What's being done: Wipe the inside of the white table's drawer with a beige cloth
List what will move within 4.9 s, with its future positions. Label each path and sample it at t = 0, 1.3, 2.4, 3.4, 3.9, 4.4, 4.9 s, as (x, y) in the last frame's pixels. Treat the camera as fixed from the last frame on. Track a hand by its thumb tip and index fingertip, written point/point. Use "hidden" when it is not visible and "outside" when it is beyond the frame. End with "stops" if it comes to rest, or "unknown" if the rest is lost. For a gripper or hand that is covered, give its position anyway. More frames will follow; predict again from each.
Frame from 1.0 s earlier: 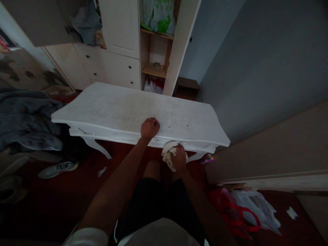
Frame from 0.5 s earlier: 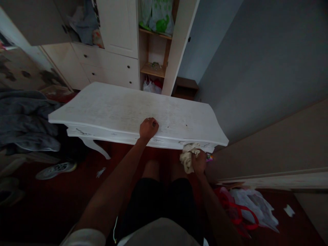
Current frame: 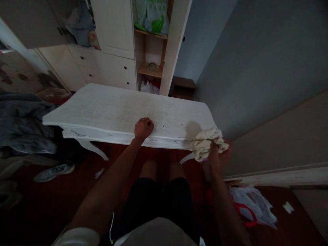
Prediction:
white table drawer: (174, 143) (174, 143) (179, 144) (175, 164) (177, 167) stops
left hand: (150, 123)/(151, 124) (152, 125)/(152, 126) (177, 142)/(181, 144) (176, 187)/(181, 192) (179, 196)/(182, 200) (181, 198)/(182, 199) (184, 196)/(184, 198)

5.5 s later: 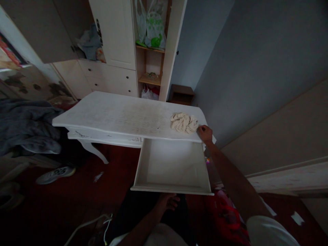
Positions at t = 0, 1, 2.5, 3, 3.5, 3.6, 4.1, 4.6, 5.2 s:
beige cloth: (184, 123) (178, 123) (172, 148) (154, 148) (146, 160) (146, 169) (143, 171) (147, 151) (148, 175)
left hand: (175, 192)/(176, 196) (172, 193)/(176, 197) (174, 193)/(176, 196) (173, 195)/(176, 197) (173, 195)/(175, 200) (173, 195)/(175, 201) (173, 195)/(175, 202) (173, 195)/(175, 200) (173, 195)/(175, 198)
right hand: (200, 128)/(199, 129) (174, 128)/(174, 116) (167, 145)/(173, 143) (146, 145)/(149, 140) (144, 150)/(146, 147) (142, 158)/(145, 153) (138, 167)/(145, 158) (143, 141)/(148, 139) (145, 178)/(143, 165)

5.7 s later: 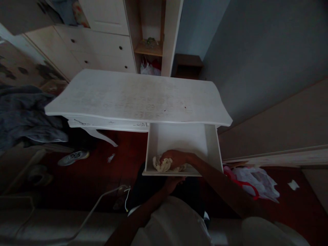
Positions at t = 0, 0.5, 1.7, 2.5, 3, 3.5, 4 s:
beige cloth: (165, 164) (195, 162) (197, 152) (197, 145) (195, 143) (176, 136) (170, 142)
white table drawer: (183, 150) (182, 151) (177, 151) (177, 150) (178, 150) (182, 150) (182, 150)
right hand: (170, 169)/(161, 165) (201, 166)/(193, 160) (195, 150)/(200, 139) (194, 137)/(199, 129) (188, 133)/(192, 124) (162, 138)/(158, 127) (159, 146)/(153, 143)

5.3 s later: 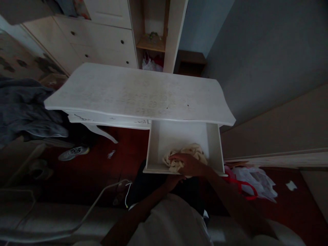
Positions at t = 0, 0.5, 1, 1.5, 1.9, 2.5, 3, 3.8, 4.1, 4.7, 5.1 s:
beige cloth: (183, 158) (171, 160) (193, 163) (202, 153) (200, 142) (195, 143) (193, 150) (179, 145) (169, 146) (174, 152) (176, 151)
right hand: (179, 170)/(167, 161) (152, 176)/(145, 169) (190, 184)/(182, 177) (215, 162)/(204, 159) (201, 140)/(197, 140) (196, 134)/(197, 127) (190, 149)/(205, 136) (170, 133)/(175, 122) (155, 137)/(153, 126) (160, 163)/(154, 165) (164, 163)/(157, 167)

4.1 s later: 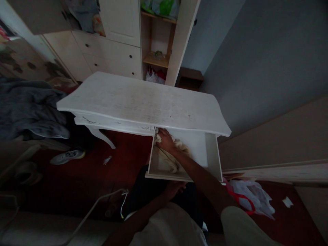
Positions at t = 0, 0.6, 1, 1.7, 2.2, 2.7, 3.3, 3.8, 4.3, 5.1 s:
beige cloth: (170, 152) (175, 159) (176, 158) (196, 161) (194, 154) (196, 145) (180, 142) (175, 155) (179, 157) (205, 119)
right hand: (157, 143)/(156, 133) (161, 169)/(155, 171) (165, 169)/(158, 173) (200, 171)/(189, 159) (197, 157)/(194, 145) (198, 141)/(194, 133) (173, 143)/(167, 136) (159, 164)/(155, 162) (168, 168)/(160, 169) (222, 114)/(217, 107)

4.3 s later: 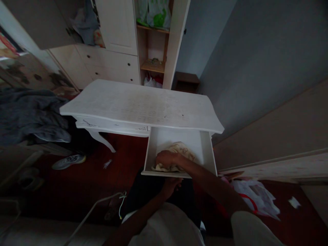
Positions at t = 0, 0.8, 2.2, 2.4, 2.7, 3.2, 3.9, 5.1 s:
beige cloth: (176, 156) (194, 116) (186, 111) stops
white table drawer: (180, 153) (179, 154) (178, 153) (178, 152) (179, 153) (179, 153) (181, 151) (180, 134)
left hand: (181, 178)/(182, 183) (181, 178)/(181, 182) (180, 177)/(180, 179) (180, 177)/(180, 179) (177, 178)/(178, 179) (176, 177)/(179, 178) (180, 172)/(181, 174) (176, 134)/(179, 134)
right hand: (164, 166)/(157, 168) (204, 109)/(200, 103) (185, 118)/(184, 101) (199, 109)/(199, 102) (213, 114)/(211, 117) (216, 112)/(212, 118) (215, 112)/(213, 119) (222, 112)/(217, 119)

